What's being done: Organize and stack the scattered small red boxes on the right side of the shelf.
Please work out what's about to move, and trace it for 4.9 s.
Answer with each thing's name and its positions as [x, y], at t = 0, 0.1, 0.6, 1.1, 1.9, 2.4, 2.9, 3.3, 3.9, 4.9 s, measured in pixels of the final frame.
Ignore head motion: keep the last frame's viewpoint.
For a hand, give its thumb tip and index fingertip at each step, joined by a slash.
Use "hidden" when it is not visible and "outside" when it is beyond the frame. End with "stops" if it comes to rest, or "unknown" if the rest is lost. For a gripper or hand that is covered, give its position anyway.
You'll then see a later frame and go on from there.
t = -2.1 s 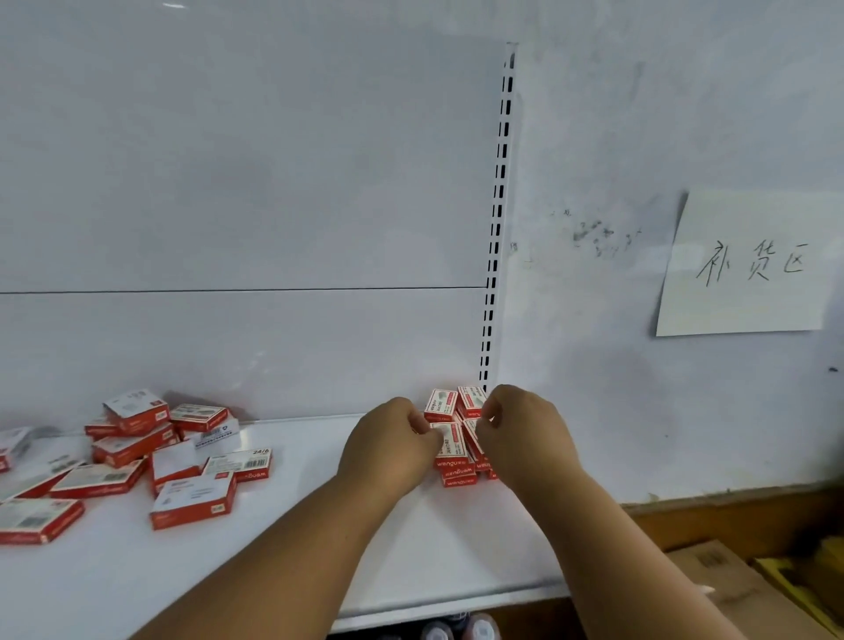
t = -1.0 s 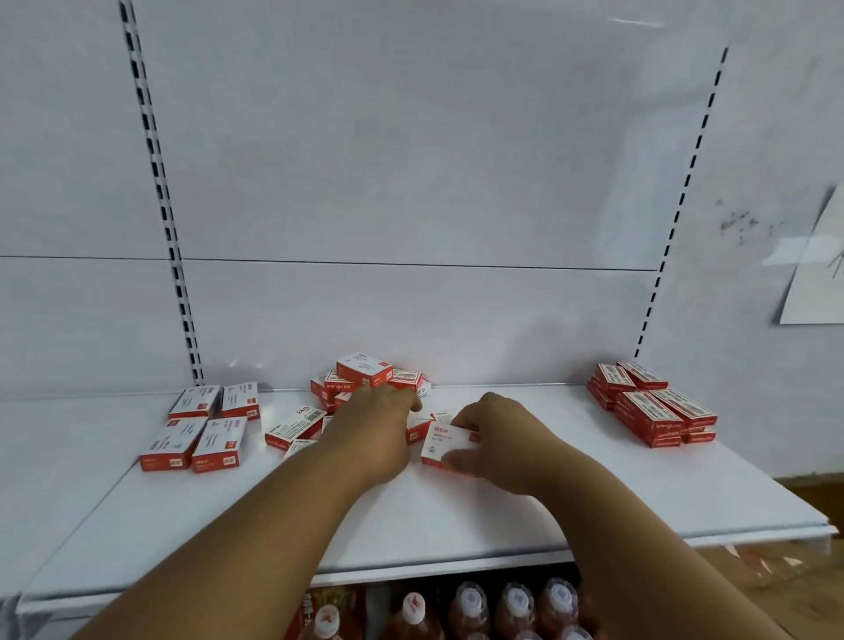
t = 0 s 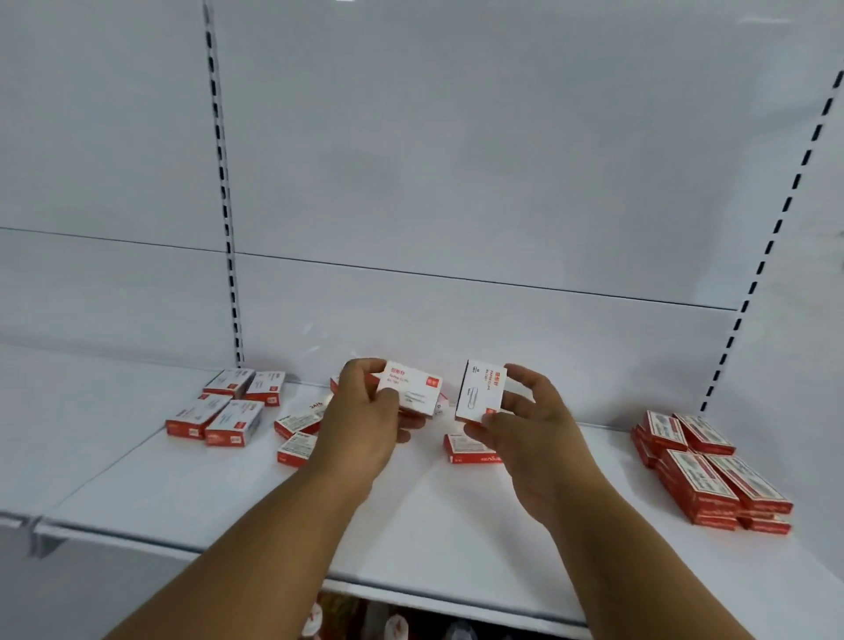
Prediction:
red and white paper clip box: [481, 392] [466, 388] [269, 362] [269, 376] stops
red and white paper clip box: [410, 388] [390, 380] [235, 350] [232, 376] stops
red staple box: [298, 422] [298, 422] [298, 422] [303, 421] [310, 419] [299, 394] [279, 349] [294, 364] [475, 388] [665, 419]
red staple box: [297, 450] [297, 450] [297, 450] [297, 450] [299, 449] [359, 384] [350, 378] [344, 376] [549, 416] [700, 427]
left hand: [380, 389]/[395, 362] [368, 388]/[374, 353] [213, 333]/[230, 320] [225, 357]/[223, 353] [294, 408]/[310, 393] [291, 380]/[293, 364] [255, 351]/[277, 344] [271, 344]/[293, 365] [467, 401]/[472, 372] [662, 416]/[655, 423]
right hand: [478, 419]/[498, 370] [464, 413]/[483, 368] [272, 365]/[280, 346] [274, 368]/[284, 360] [303, 450]/[327, 435] [360, 383]/[363, 379] [368, 370]/[342, 369] [356, 374]/[344, 376] [554, 425]/[552, 413] [701, 418]/[721, 427]

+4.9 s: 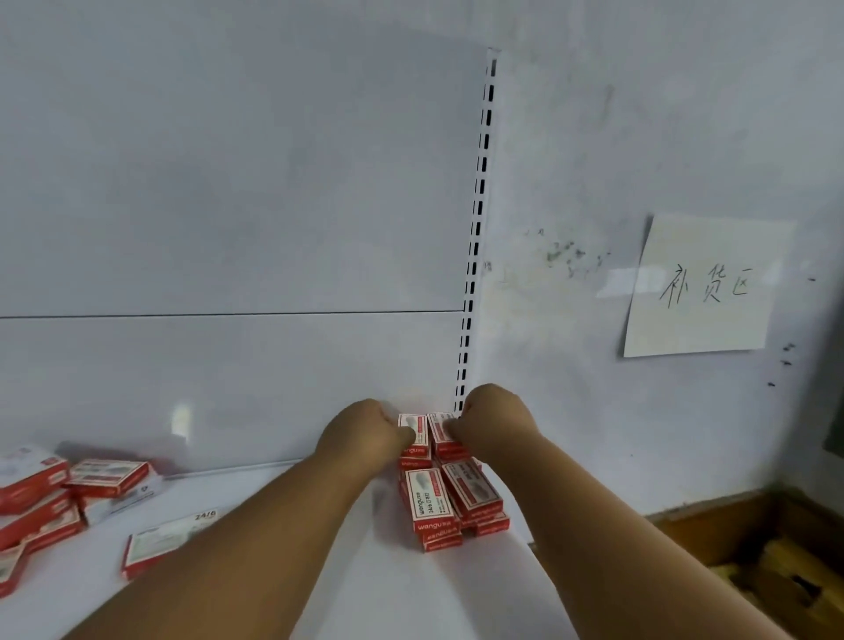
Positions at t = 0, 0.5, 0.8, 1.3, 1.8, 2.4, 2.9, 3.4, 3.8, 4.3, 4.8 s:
red staple box: [8, 570] [8, 570] [5, 572] outside [38, 507] [367, 473] [428, 482] stops
red staple box: [169, 542] [169, 542] [169, 542] [83, 542] [146, 478] [447, 453] [464, 475] [466, 470] stops
red staple box: outside outside outside outside outside outside outside outside outside outside [6, 489]
red staple box: [107, 476] [107, 476] [107, 476] [107, 476] [107, 476] [107, 476] [107, 476] [107, 476] [102, 476] [96, 475] [90, 474]
red and white paper clip box: [29, 478] [29, 478] [29, 478] [29, 478] [29, 478] [29, 478] [29, 478] [29, 478] [29, 478] [37, 463] [54, 472]
left hand: [409, 431]/[402, 441] [312, 431]/[316, 418] [114, 485]/[118, 480] outside outside/[4, 506] [345, 480]/[341, 447] [417, 471]/[415, 466] [376, 462]/[376, 457] [164, 489]/[172, 472] outside outside
right hand: [450, 422]/[465, 427] [357, 400]/[367, 401] [175, 490]/[186, 467] [74, 540]/[122, 562] [159, 451]/[135, 470] [452, 448]/[467, 452] [465, 451]/[489, 461] [418, 414]/[424, 418] [196, 425]/[210, 419] [15, 471]/[53, 439] [93, 443]/[117, 430]

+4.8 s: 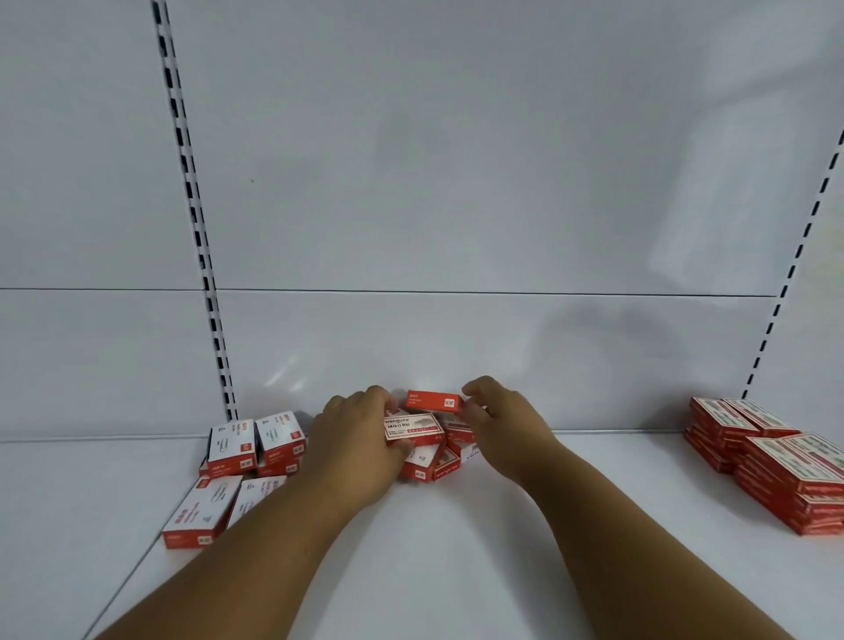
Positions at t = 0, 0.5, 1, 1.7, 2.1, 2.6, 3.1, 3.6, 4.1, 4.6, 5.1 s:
red staple box: [413, 428] [415, 419] [400, 400] [640, 399] [724, 398] [724, 407] stops
red staple box: [456, 424] [484, 417] [470, 377] [712, 387] [765, 400] [757, 406] stops
red and white paper clip box: [433, 401] [433, 401] [433, 401] [433, 401] [433, 401] [433, 401] [433, 401] [425, 406] [441, 412] [431, 381] [410, 435]
red and white paper clip box: [421, 462] [421, 462] [421, 462] [421, 462] [421, 462] [421, 462] [421, 462] [421, 459] [402, 439] [368, 404] [356, 402]
left hand: [412, 437]/[400, 396] [419, 437]/[417, 400] [419, 420]/[389, 389] [641, 420]/[626, 402] [710, 392]/[719, 392] [709, 388]/[716, 401] [577, 407]/[574, 412] [436, 467]/[401, 456] [415, 456]/[392, 408] [385, 413]/[364, 394] [355, 410]/[346, 384]
right hand: [462, 399]/[461, 390] [488, 402]/[487, 385] [470, 399]/[493, 387] [718, 397]/[712, 361] [783, 394]/[776, 392] [757, 384]/[765, 384] [621, 363]/[632, 368] [417, 406]/[437, 406] [463, 397]/[459, 408] [453, 386]/[453, 383] [427, 425]/[424, 394]

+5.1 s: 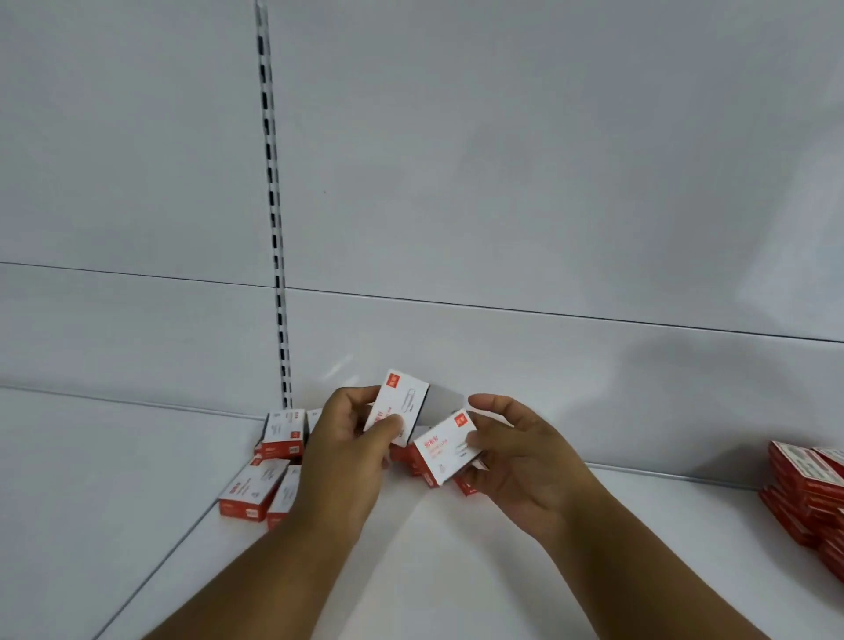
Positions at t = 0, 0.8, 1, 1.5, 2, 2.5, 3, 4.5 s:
red and white paper clip box: [446, 446] [298, 475] stops
red and white paper clip box: [397, 406] [264, 468] [260, 468] [251, 470] stops
red and white paper clip box: hidden hidden hidden [424, 444] [456, 433] [445, 409] [433, 391] hidden
red and white paper clip box: [503, 458] [503, 458] [503, 458] [503, 458] [505, 467] [535, 402] [486, 419] hidden
red staple box: [467, 483] [467, 483] [467, 483] [467, 483] [467, 483] [467, 483] [467, 483] [438, 466]
left hand: [395, 413]/[389, 388] [248, 446]/[223, 453] [282, 429]/[259, 435] [410, 443]/[417, 428] [444, 450]/[443, 408] [452, 403]/[440, 378] [429, 406]/[431, 355] [324, 407]/[314, 397]
right hand: [463, 438]/[463, 407] [311, 439]/[318, 436] [349, 427]/[344, 437] [475, 453]/[475, 438] [499, 483]/[514, 449] [553, 399]/[518, 400] [485, 424]/[490, 409] [444, 467]/[465, 449]

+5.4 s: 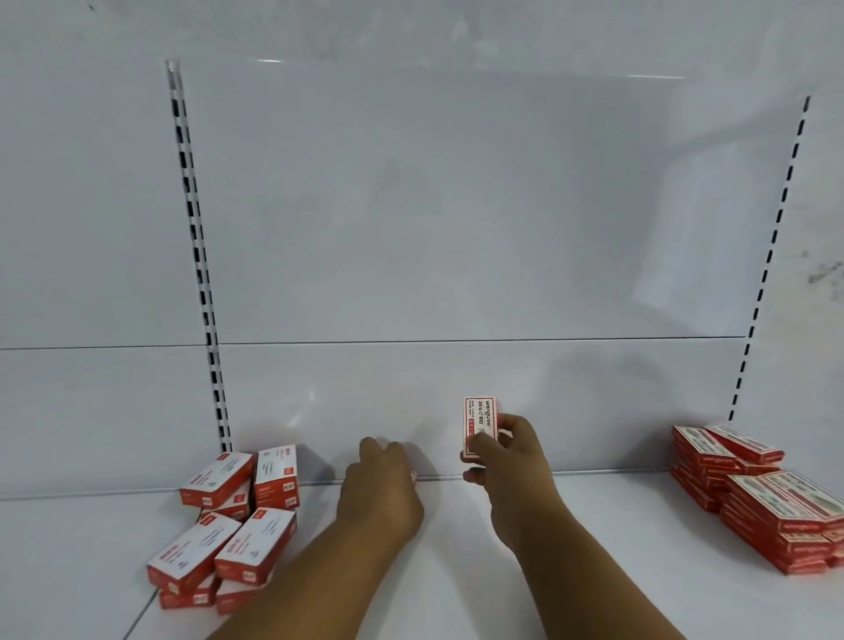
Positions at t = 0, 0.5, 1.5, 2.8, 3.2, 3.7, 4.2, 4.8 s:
red and white paper clip box: [256, 544] [256, 544] [256, 544] [256, 544] [258, 541] [348, 531] [414, 636] outside
red and white paper clip box: [194, 552] [194, 552] [194, 552] [194, 552] [210, 538] [252, 524] outside outside
red staple box: [411, 475] [404, 438] [766, 482] stops
red staple box: [480, 428] [487, 422] [831, 485] [806, 488] stops
left hand: [407, 492]/[404, 458] [410, 442]/[393, 417] [772, 485]/[747, 458] [381, 519]/[380, 502] [214, 546]/[191, 505] [238, 560]/[240, 484] outside/[332, 583] outside/[317, 614]
right hand: [470, 443]/[478, 420] [478, 436]/[485, 409] [837, 464]/[836, 472] [409, 444]/[414, 426] [245, 532]/[271, 488] [351, 521]/[354, 488] [402, 636]/[411, 599] outside/[387, 620]

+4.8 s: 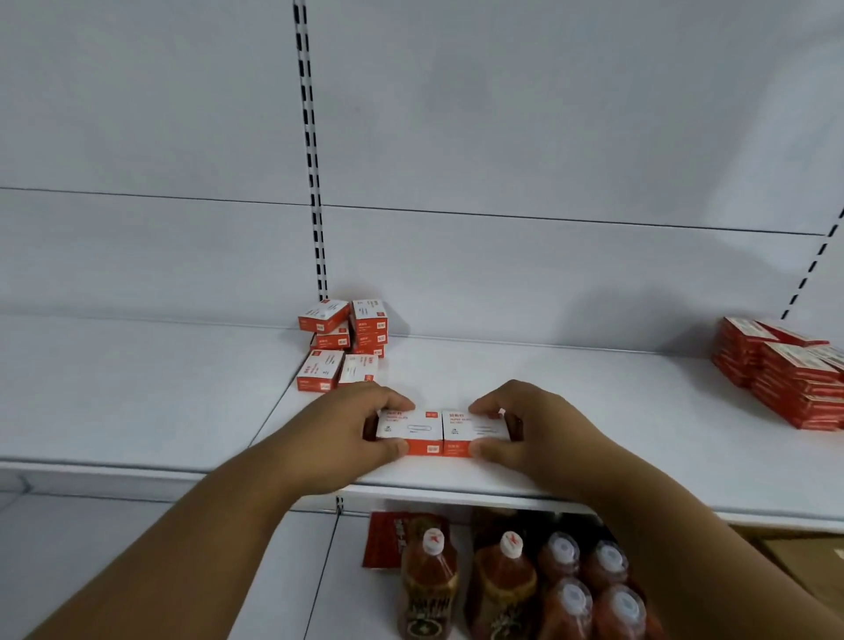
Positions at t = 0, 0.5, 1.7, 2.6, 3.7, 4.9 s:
red and white paper clip box: [319, 369] [319, 369] [307, 348] [410, 387] [428, 396] [415, 395]
red and white paper clip box: [359, 369] [359, 369] [365, 327] [470, 384] [465, 397] [456, 396]
left hand: [408, 441]/[415, 399] [393, 399]/[393, 365] [333, 384]/[309, 316] [403, 373]/[422, 363] [457, 432]/[440, 372] [330, 312]/[320, 297]
right hand: [468, 443]/[468, 407] [427, 383]/[433, 362] [340, 357]/[384, 296] [471, 367]/[489, 363] [463, 393]/[476, 383] [368, 323]/[375, 312]

